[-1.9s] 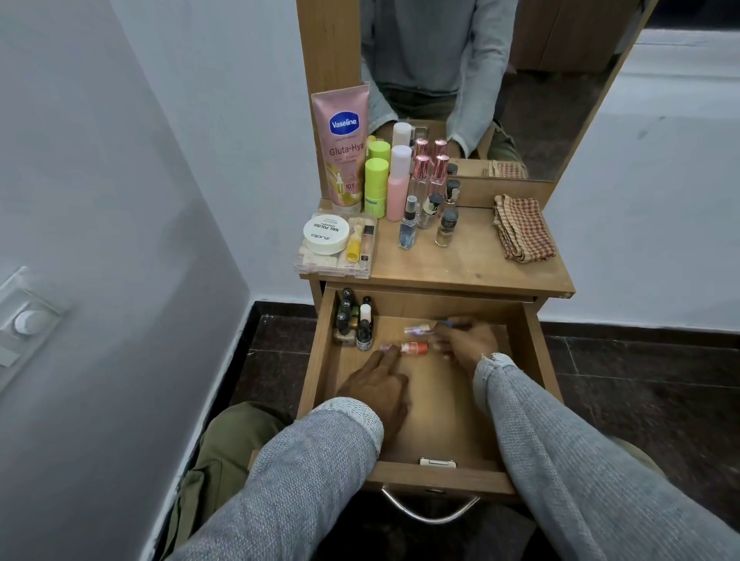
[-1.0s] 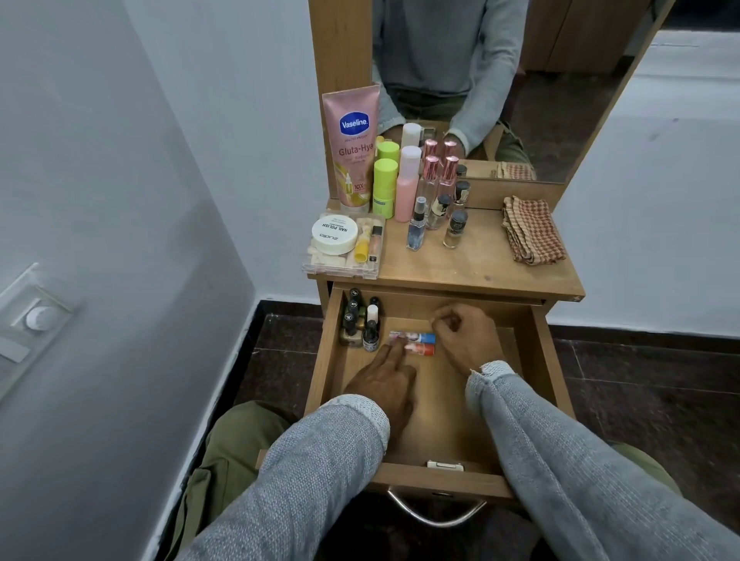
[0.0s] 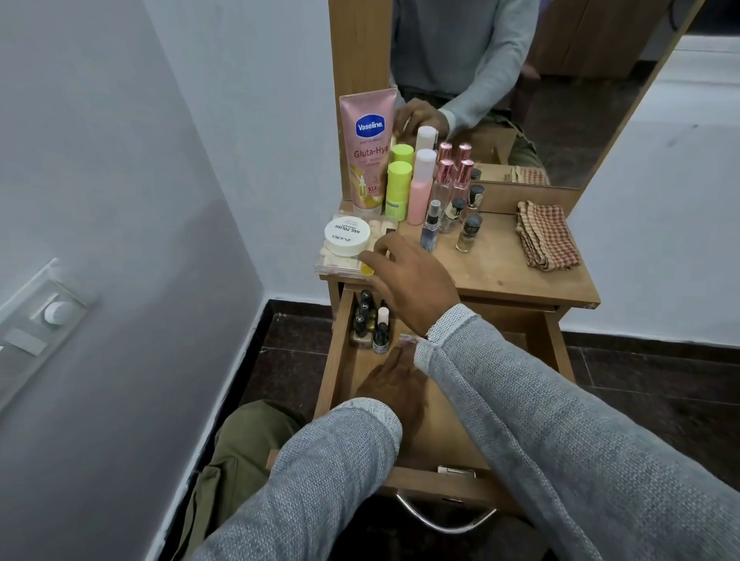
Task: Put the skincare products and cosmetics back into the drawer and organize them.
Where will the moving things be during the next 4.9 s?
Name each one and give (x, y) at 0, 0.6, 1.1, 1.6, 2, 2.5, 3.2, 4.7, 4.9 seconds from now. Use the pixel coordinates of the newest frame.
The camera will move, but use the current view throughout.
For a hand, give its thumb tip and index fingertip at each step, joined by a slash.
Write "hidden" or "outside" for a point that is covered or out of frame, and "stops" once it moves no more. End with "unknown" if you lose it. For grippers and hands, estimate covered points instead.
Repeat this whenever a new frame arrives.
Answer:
yellow-capped lip balm: (369, 265) (451, 324) (425, 331) (417, 327) stops
black-capped beige makeup tube: (389, 248) (389, 248) (389, 248) (389, 248) (389, 248) (389, 248) (389, 248) (454, 289) (440, 321)
left hand: (419, 396)/(424, 360) (419, 397)/(418, 371) (423, 398)/(420, 373) (422, 393)/(421, 361) (424, 402)/(419, 376) (427, 401)/(418, 377) (428, 404)/(418, 374) (413, 374)/(411, 363) (404, 378)/(407, 372)
right hand: (379, 281)/(371, 257) (471, 326)/(466, 331) (445, 333)/(449, 329) (422, 356)/(425, 340) (431, 352)/(428, 337) (435, 352)/(435, 330) (434, 351)/(433, 325) (449, 281)/(459, 278) (435, 330)/(442, 320)

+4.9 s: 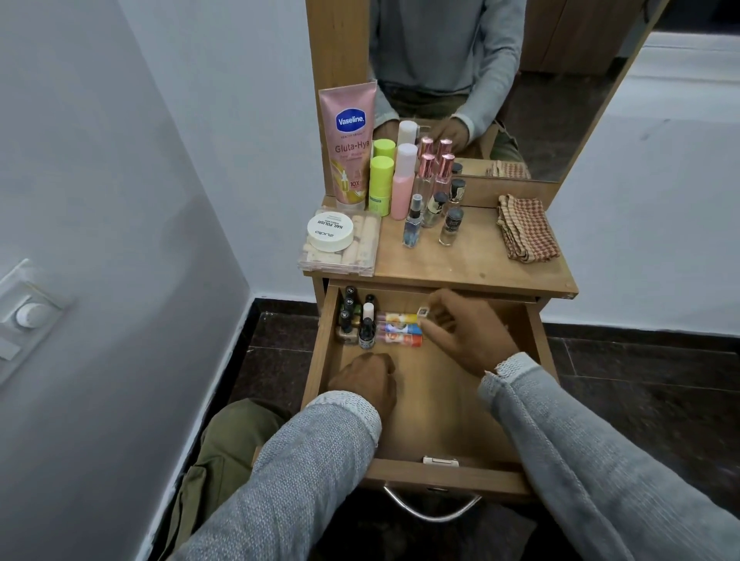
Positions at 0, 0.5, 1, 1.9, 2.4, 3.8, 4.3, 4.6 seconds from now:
black-capped beige makeup tube: (423, 313) (411, 335) (400, 354) (400, 349) stops
clear plastic box of false nails: (341, 246) (341, 246) (341, 246) (341, 246) (341, 246) (346, 254) (348, 262) (364, 270)
round white jar: (330, 230) (330, 230) (330, 230) (330, 230) (330, 230) (329, 239) (327, 248) (318, 248)
left hand: (390, 372)/(393, 366) (383, 378)/(384, 369) (399, 391)/(387, 363) (399, 384)/(383, 360) (403, 387)/(387, 366) (340, 262)/(318, 210) (343, 269)/(322, 223) (337, 267)/(312, 227)
right hand: (420, 323)/(426, 313) (387, 353)/(386, 338) (423, 360)/(427, 359) (422, 356)/(429, 364) (424, 357)/(425, 363) (373, 300)/(363, 265) (369, 260)/(374, 276) (397, 276)/(398, 272)

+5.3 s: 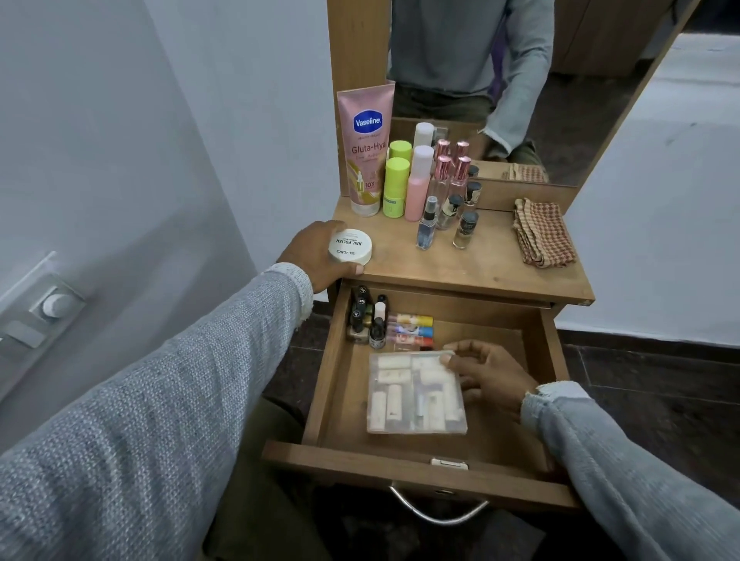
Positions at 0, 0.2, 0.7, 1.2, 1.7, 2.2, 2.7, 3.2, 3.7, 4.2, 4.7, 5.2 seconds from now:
clear plastic box of false nails: (415, 392) (406, 395) (399, 395) (392, 392) (390, 392) (391, 392) (391, 391) (392, 390) (417, 367) stops
small dark-capped glass bottle: (465, 229) (465, 229) (465, 229) (465, 229) (465, 229) (465, 229) (465, 229) (465, 229) (465, 229) (465, 228) (453, 249) (431, 253)
left hand: (362, 272)/(342, 224) (360, 279)/(335, 220) (394, 376)/(407, 355) (383, 415)/(407, 374) (382, 415)/(406, 371) (381, 414)/(408, 370) (380, 414)/(408, 369) (385, 413)/(409, 367) (419, 371)/(422, 347) (434, 284)/(434, 283) (437, 265)/(434, 244) (443, 267)/(433, 252)
right hand: (442, 360)/(442, 356) (431, 366)/(436, 360) (410, 366)/(433, 355) (415, 381)/(424, 369) (416, 377)/(423, 365) (417, 382)/(422, 363) (416, 381)/(419, 359) (416, 381)/(418, 359) (444, 345)/(448, 339) (465, 237)/(483, 217) (447, 256)/(451, 242) (461, 207)/(469, 215)

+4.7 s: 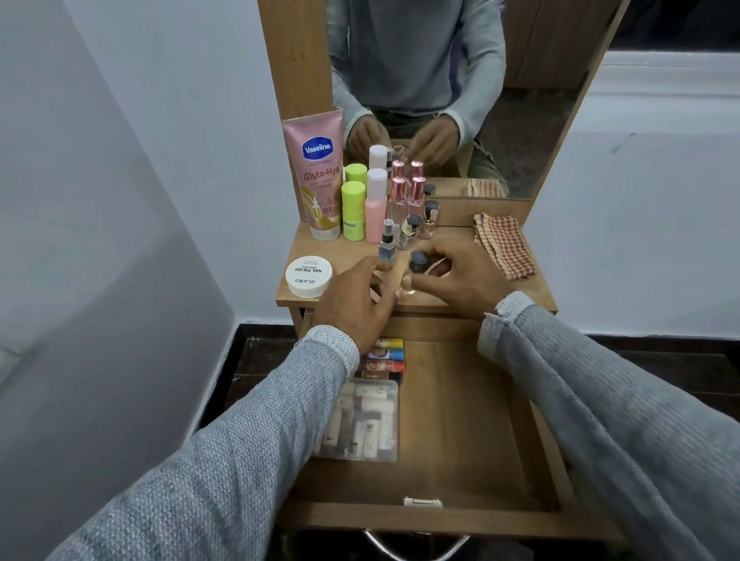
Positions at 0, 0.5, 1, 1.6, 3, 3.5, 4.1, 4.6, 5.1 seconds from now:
small dark-capped glass bottle: (414, 271) (392, 276) (388, 278) (396, 345) (411, 342) stops
small glass bottle with pale label: (408, 232) (408, 232) (410, 229) (443, 310) (430, 344) (428, 342) stops
left hand: (398, 289)/(393, 267) (404, 290)/(394, 276) (399, 291)/(387, 278) (400, 362)/(400, 341) (416, 348)/(405, 339) (414, 349)/(403, 336) (416, 346)/(398, 341) (414, 345)/(395, 341) (419, 347)/(398, 347)
right hand: (407, 279)/(410, 264) (418, 228)/(427, 235) (401, 224)/(418, 235) (439, 311)/(444, 304) (424, 349)/(429, 352) (430, 355)/(431, 358) (421, 351)/(438, 363) (423, 351)/(433, 358) (421, 354)/(439, 362)

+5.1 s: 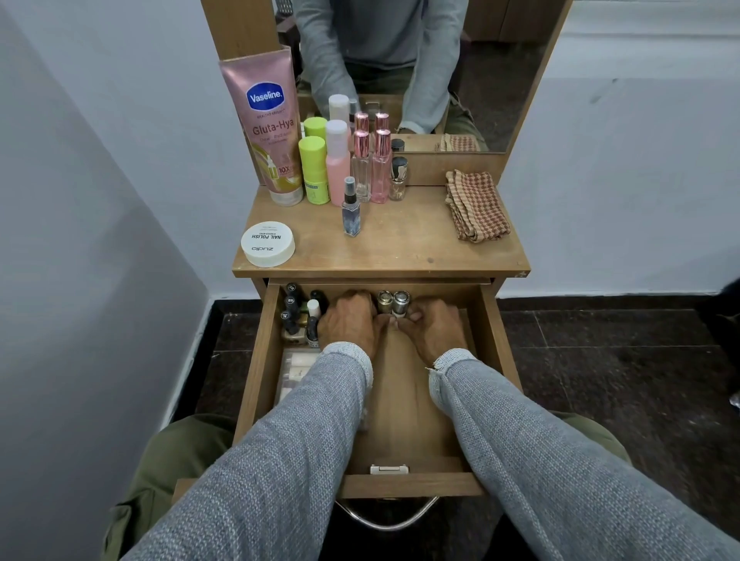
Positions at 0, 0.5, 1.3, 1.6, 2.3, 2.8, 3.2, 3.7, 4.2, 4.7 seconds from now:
small black-capped glass vial: (398, 178) (398, 178) (398, 178) (398, 178) (419, 167) (419, 253) (425, 321) (422, 309) (427, 318) (425, 312)
left hand: (392, 314)/(371, 315) (388, 317)/(375, 321) (378, 264)/(372, 272) (377, 248)/(369, 255) (375, 271)/(373, 280) (380, 317)/(378, 326) (373, 327)/(375, 329) (378, 323)/(381, 321) (375, 321)/(381, 320) (373, 320)/(379, 321)
right hand: (394, 321)/(413, 329) (399, 321)/(411, 328) (411, 222)/(414, 225) (408, 187)/(417, 169) (409, 170)/(424, 159) (408, 265)/(416, 250) (419, 331)/(425, 320) (416, 317)/(420, 304) (423, 323)/(429, 313) (426, 318)/(425, 318)

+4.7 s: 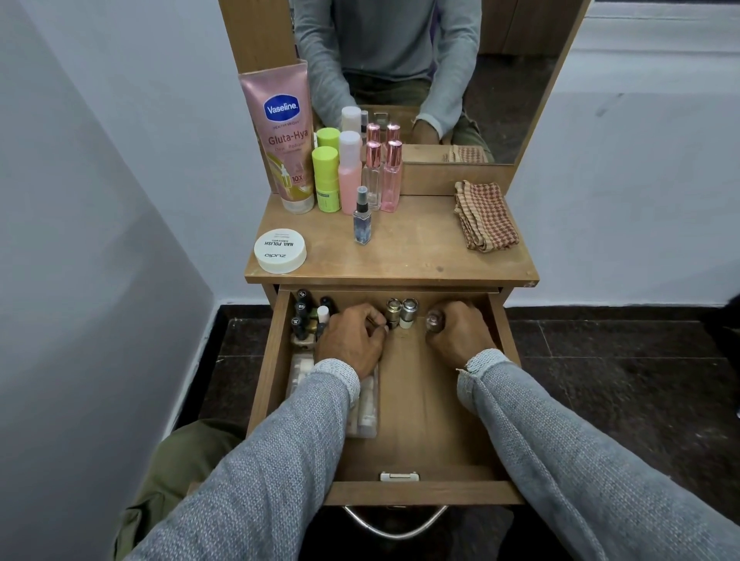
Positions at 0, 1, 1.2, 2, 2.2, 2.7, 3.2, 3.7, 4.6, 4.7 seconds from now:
small blue spray bottle: (362, 217) (362, 217) (362, 217) (362, 217) (362, 217) (362, 217) (365, 213) (459, 295) (448, 320) (449, 321)
left hand: (381, 328)/(387, 328) (385, 324)/(392, 326) (385, 325)/(391, 328) (386, 323)/(392, 329) (386, 322)/(391, 327) (370, 290)/(375, 297) (362, 280)/(367, 286) (378, 332)/(381, 340) (382, 344)/(382, 351) (382, 344)/(383, 350)
right hand: (434, 326)/(433, 326) (421, 325)/(422, 326) (421, 325)/(423, 329) (422, 328)/(424, 327) (430, 332)/(429, 333) (406, 279)/(415, 287) (358, 230)/(363, 230) (437, 308)/(447, 307) (438, 329)/(448, 327) (439, 328)/(449, 326)

